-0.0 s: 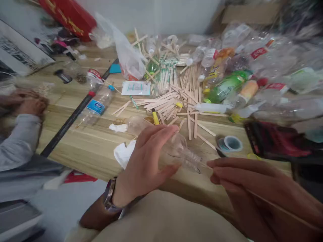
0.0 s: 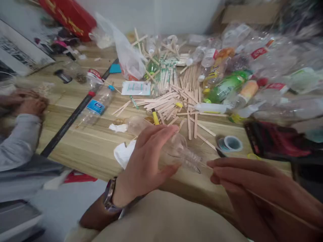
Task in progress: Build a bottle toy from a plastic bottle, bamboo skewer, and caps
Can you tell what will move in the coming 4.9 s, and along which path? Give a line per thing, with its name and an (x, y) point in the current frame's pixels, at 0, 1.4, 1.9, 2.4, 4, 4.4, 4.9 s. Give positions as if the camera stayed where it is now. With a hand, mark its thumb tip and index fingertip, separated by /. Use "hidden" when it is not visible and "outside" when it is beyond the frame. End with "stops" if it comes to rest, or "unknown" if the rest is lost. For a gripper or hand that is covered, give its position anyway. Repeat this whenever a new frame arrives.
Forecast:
clear plastic bottle: (169, 145) (176, 147) (176, 143) (179, 146) (184, 149) stops
bamboo skewer: (257, 196) (259, 172) (267, 182) (274, 192) (304, 167) (318, 179) (311, 176)
left hand: (185, 166)/(180, 127) (194, 165)/(187, 123) (194, 162)/(189, 121) (198, 166)/(192, 124) (202, 169)/(199, 135) (198, 167)/(198, 135) unknown
right hand: (229, 183)/(214, 177) (215, 160)/(214, 160) unknown

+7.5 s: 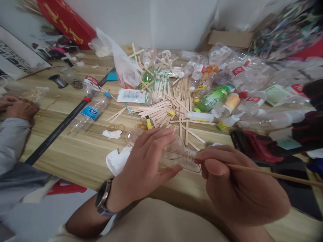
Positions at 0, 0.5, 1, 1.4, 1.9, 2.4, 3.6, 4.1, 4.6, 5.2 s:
bamboo skewer: (257, 171) (258, 171) (258, 176) (258, 180) (258, 179) (258, 178) (260, 184) hidden hidden (257, 171)
right hand: (204, 157)/(194, 160) (199, 159)/(192, 158) (202, 162)/(193, 161) (201, 168)/(193, 160) (204, 165)/(193, 161) (205, 166)/(192, 163) (205, 170)/(195, 162) unknown

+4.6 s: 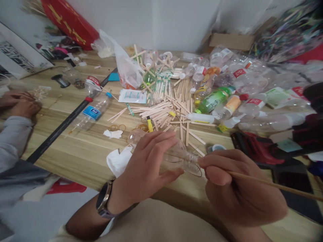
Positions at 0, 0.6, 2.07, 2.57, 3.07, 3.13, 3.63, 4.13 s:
clear plastic bottle: (170, 155) (169, 154) (152, 173) stops
bamboo skewer: hidden (257, 172) (172, 145) (171, 146) stops
left hand: (185, 170)/(180, 141) (184, 170)/(177, 140) (175, 136)/(176, 140) (181, 133)/(179, 137) (181, 134)/(183, 133) (182, 134)/(183, 134) (184, 137)/(183, 135) (180, 135)/(182, 130)

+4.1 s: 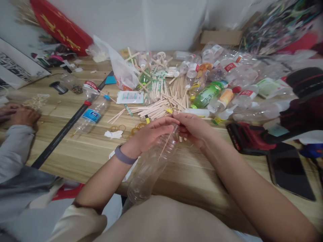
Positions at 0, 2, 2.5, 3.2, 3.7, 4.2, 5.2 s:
clear plastic bottle: (151, 165) (142, 148) (139, 155) (145, 158) stops
bamboo skewer: (167, 140) (149, 130) (148, 132) (154, 138) stops
bamboo skewer: hidden hidden (189, 108) (194, 157) (194, 153) (192, 153) (189, 124)
left hand: (176, 128)/(178, 124) (155, 116)/(158, 113) (155, 117)/(158, 113) (159, 121)/(163, 118) (160, 122)/(163, 119) (160, 123)/(163, 119) (163, 126)/(166, 122)
right hand: (167, 113)/(171, 120) (177, 89)/(181, 89) (175, 102)/(179, 105) (162, 151)/(158, 151) (160, 150)/(158, 152) (159, 149)/(155, 151) (155, 142)/(159, 149)

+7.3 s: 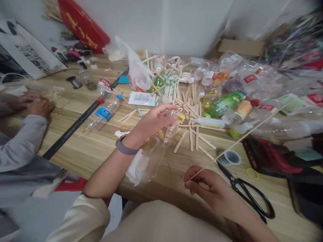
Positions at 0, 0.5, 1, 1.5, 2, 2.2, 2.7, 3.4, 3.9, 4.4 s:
clear plastic bottle: (156, 151) (162, 153) (157, 169) (148, 182) (143, 184) (141, 183) (159, 173) (152, 202) (134, 211) (130, 237)
bamboo skewer: (167, 133) (173, 135) (170, 155) hidden hidden hidden hidden hidden hidden hidden
bamboo skewer: (237, 142) (242, 135) (213, 141) (210, 106) (211, 112) (208, 111) hidden hidden hidden hidden
bamboo skewer: hidden hidden hidden hidden hidden hidden hidden hidden (157, 128) (213, 129)
left hand: (177, 117)/(178, 109) (187, 119)/(186, 109) (188, 138)/(188, 127) (179, 149)/(179, 134) (161, 156)/(169, 145) (158, 157)/(166, 146) (168, 127)/(166, 125) (168, 150)/(165, 141) (157, 173)/(160, 162) (160, 200)/(165, 181)
right hand: (185, 180)/(186, 188) (206, 168)/(211, 178) (205, 137)/(201, 139) (201, 103)/(200, 112) (206, 96)/(212, 108) (205, 96)/(208, 104) (168, 185)/(163, 160) (195, 160)/(191, 163) (171, 112)/(170, 115) (225, 113)/(227, 114)

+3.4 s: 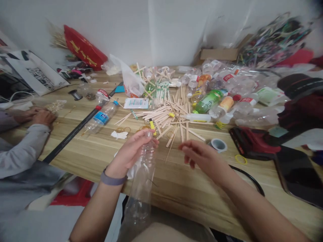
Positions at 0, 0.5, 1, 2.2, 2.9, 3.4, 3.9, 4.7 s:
clear plastic bottle: (142, 185) (125, 192) (120, 210) (147, 175) (151, 171) (155, 167) stops
bamboo skewer: hidden (150, 127) (194, 118) (154, 165) (162, 160) (165, 157) stops
left hand: (154, 137)/(154, 133) (144, 155)/(150, 150) (146, 176)/(154, 165) (168, 138)/(171, 140) (166, 134)/(177, 139) (167, 131)/(181, 134) unknown
right hand: (182, 147)/(179, 151) (161, 110)/(161, 113) (201, 103)/(202, 103) (176, 123)/(168, 123) (179, 115)/(169, 122) (176, 123)/(172, 119) (175, 122)/(171, 118) (175, 124)/(173, 121)

